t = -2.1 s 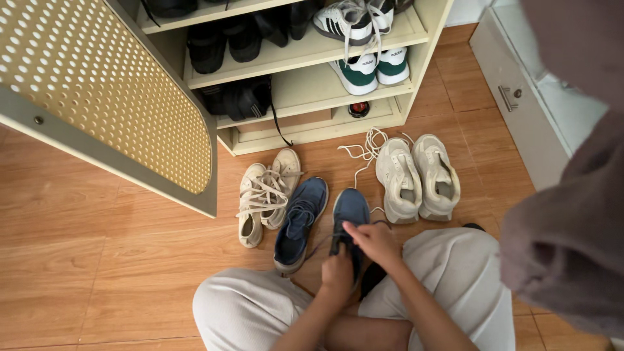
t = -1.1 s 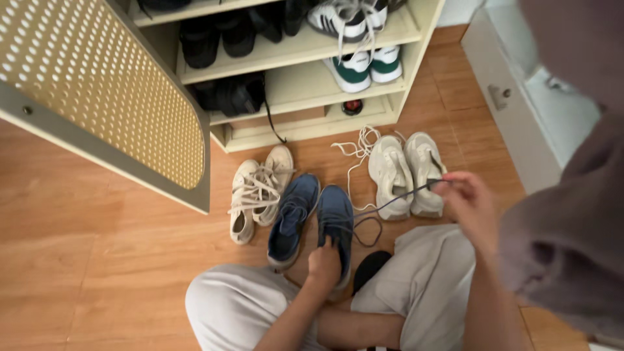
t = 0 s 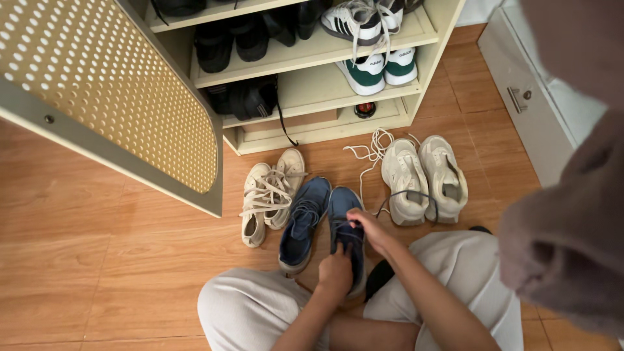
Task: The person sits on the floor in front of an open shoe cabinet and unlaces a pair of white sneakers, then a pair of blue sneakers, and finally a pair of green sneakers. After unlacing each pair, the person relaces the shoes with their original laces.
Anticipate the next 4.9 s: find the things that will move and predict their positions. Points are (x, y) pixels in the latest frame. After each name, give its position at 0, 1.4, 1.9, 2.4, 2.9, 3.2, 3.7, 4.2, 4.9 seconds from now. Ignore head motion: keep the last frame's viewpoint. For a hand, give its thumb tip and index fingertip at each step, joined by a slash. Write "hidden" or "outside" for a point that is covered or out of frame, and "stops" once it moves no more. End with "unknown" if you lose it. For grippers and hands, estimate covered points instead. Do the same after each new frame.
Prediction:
dark blue shoelace: (382, 207) (382, 196) (392, 192) (395, 188) (387, 199) (379, 189) stops
left hand: (345, 267)/(347, 246) (345, 264)/(343, 250) (348, 263)/(345, 250) (346, 261)/(343, 250) (348, 264)/(347, 248) (348, 265)/(346, 246) (347, 267)/(344, 251) (348, 270)/(346, 258) (346, 266)/(345, 257)
right hand: (350, 214)/(352, 222) (363, 219)/(357, 227) (371, 201)/(358, 206) (358, 196)/(347, 205) (413, 218)/(421, 227) (386, 212)/(391, 211) (344, 226)/(349, 224) (330, 215)/(346, 224) (336, 210)/(350, 225)

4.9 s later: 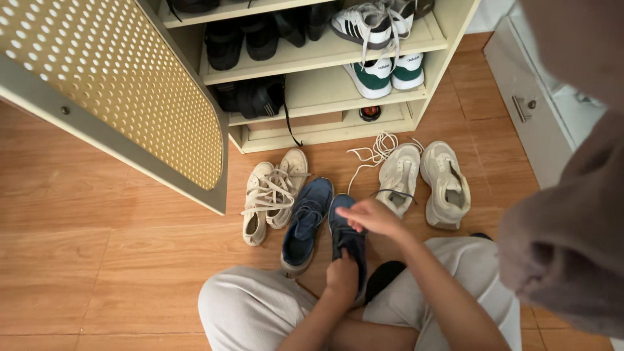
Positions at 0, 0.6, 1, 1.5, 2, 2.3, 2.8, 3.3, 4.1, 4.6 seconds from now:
dark blue shoelace: (382, 193) (380, 197) (385, 183) (383, 180) (384, 181) (387, 180) (390, 178) (401, 217) (405, 220) (407, 223)
right hand: (340, 213)/(354, 228) (436, 201)/(398, 197) (418, 187)/(450, 163) (336, 233)/(345, 233) (350, 220)/(347, 229) (383, 209)/(369, 216) (341, 216)/(342, 232) (430, 202)/(424, 213) (346, 227)/(345, 225) (350, 248)/(356, 248)

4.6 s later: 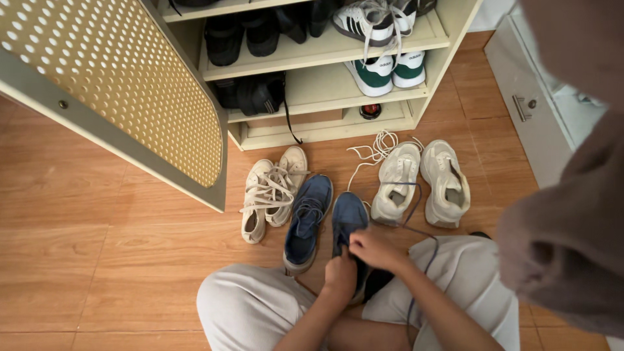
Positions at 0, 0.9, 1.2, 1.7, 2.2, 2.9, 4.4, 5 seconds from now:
blue sneaker: (348, 234) (350, 244) (349, 243) (346, 239) (349, 237) (353, 250) (356, 211) (354, 175)
white shoelaces: (379, 150) (379, 150) (379, 150) (379, 150) (379, 150) (379, 150) (385, 157) (410, 139)
dark blue shoelace: (409, 223) (423, 246) (382, 262) (394, 246) (397, 297) (354, 234) (382, 161) (382, 161)
left hand: (347, 268)/(346, 264) (348, 268)/(347, 261) (349, 270)/(348, 263) (349, 269)/(346, 249) (349, 264)/(346, 256) (349, 264)/(333, 253) (335, 245)/(328, 228) (334, 200)/(323, 194)
right hand: (351, 248)/(357, 248) (515, 169)/(506, 175) (421, 190)/(413, 192) (350, 249)/(362, 254) (354, 312)/(356, 311) (355, 213)/(355, 222) (374, 177)/(391, 146) (415, 122)/(410, 123)

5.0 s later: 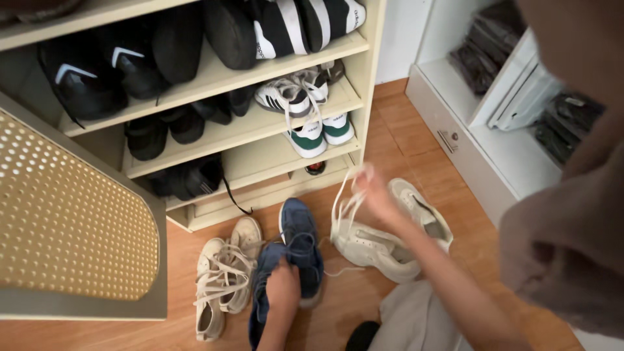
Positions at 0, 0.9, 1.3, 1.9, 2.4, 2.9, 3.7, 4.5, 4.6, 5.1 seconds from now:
blue sneaker: (301, 249) (321, 266) stops
blue sneaker: (267, 291) (268, 305) (268, 305) (268, 305) (288, 286) (300, 262) (313, 293) (315, 312) stops
white chunky sneaker: (375, 250) (375, 250) (375, 250) (388, 249) (415, 223) (412, 234) stops
white chunky sneaker: (422, 214) (422, 214) (412, 214) (420, 213) (450, 201) (443, 212) stops
white shoelaces: (346, 205) (416, 240) stops
dark blue shoelace: (265, 280) (265, 280) (265, 280) (265, 280) (265, 280) (265, 280) (265, 280) (265, 280) (265, 280) (308, 303)
left hand: (296, 267)/(284, 262) (333, 272)/(311, 259) (334, 286)/(323, 263) (317, 285)/(297, 267) (297, 296)/(287, 275) (312, 254)/(293, 239) (319, 331)/(298, 318) (303, 314)/(296, 307) (304, 320)/(295, 312) (313, 319)/(302, 322)
right hand: (356, 177)/(352, 177) (395, 253)/(398, 225) (392, 257)/(415, 215) (409, 235)/(412, 224) (436, 219)/(440, 212) (412, 229)/(419, 203) (345, 307)/(337, 294) (331, 314)/(334, 299) (330, 318)/(332, 304) (327, 314)/(327, 298)

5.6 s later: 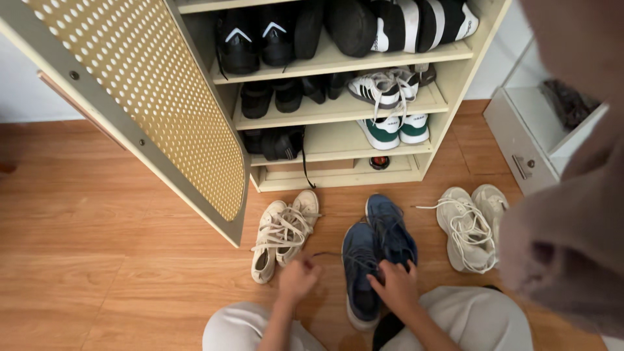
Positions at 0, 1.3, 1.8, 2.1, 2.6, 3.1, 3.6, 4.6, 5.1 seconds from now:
blue sneaker: (361, 273) (341, 272) (333, 266) (341, 278) (344, 280) (344, 282) (345, 284) (344, 283) (333, 277)
dark blue shoelace: (339, 256) (347, 269) (334, 252) (340, 266) (345, 269) (345, 270) (344, 272) (347, 269) (335, 263)
left hand: (318, 267)/(311, 265) (331, 274)/(321, 276) (328, 277)/(317, 271) (339, 294)/(326, 282) (335, 277)/(333, 275) (337, 277)/(333, 277) (336, 273)/(332, 272) (323, 271)/(320, 267) (324, 269)/(315, 274)
right hand: (371, 277)/(381, 270) (372, 275)/(373, 288) (405, 260)/(399, 263) (354, 273)/(359, 267) (355, 276)/(361, 273) (361, 274)/(361, 277) (355, 280)/(357, 278) (380, 263)/(374, 276) (377, 270)/(390, 253)

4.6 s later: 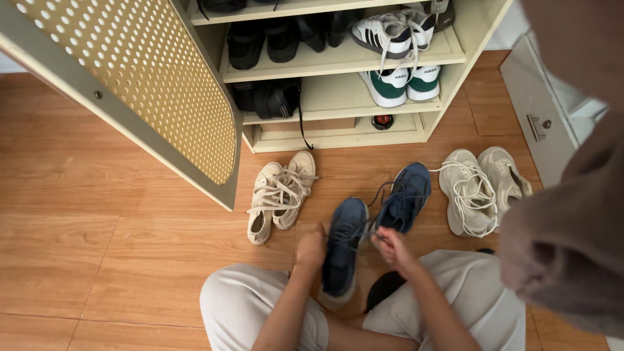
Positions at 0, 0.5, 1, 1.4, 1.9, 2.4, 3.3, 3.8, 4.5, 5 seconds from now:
blue sneaker: (343, 249) (332, 243) (335, 245) (351, 242) (349, 244) (347, 244) (350, 252) (347, 256) stops
dark blue shoelace: (347, 234) (335, 228) (330, 232) (343, 227) (347, 230) (330, 225) (350, 238) stops
left hand: (322, 236)/(319, 232) (324, 234)/(314, 239) (305, 229)/(300, 228) (319, 228)/(304, 229) (335, 234)/(334, 235) (297, 211)/(298, 214) (344, 243)/(337, 239) (341, 243)/(335, 241) (330, 235)/(318, 224) (349, 264)/(327, 237)
right hand: (382, 230)/(374, 242) (378, 238)/(392, 222) (350, 259)/(352, 241) (361, 255)/(368, 238) (359, 255)/(365, 239) (358, 255)/(363, 237) (360, 242)/(361, 245) (353, 248)/(358, 243) (354, 254)/(362, 247) (358, 246)/(358, 246)

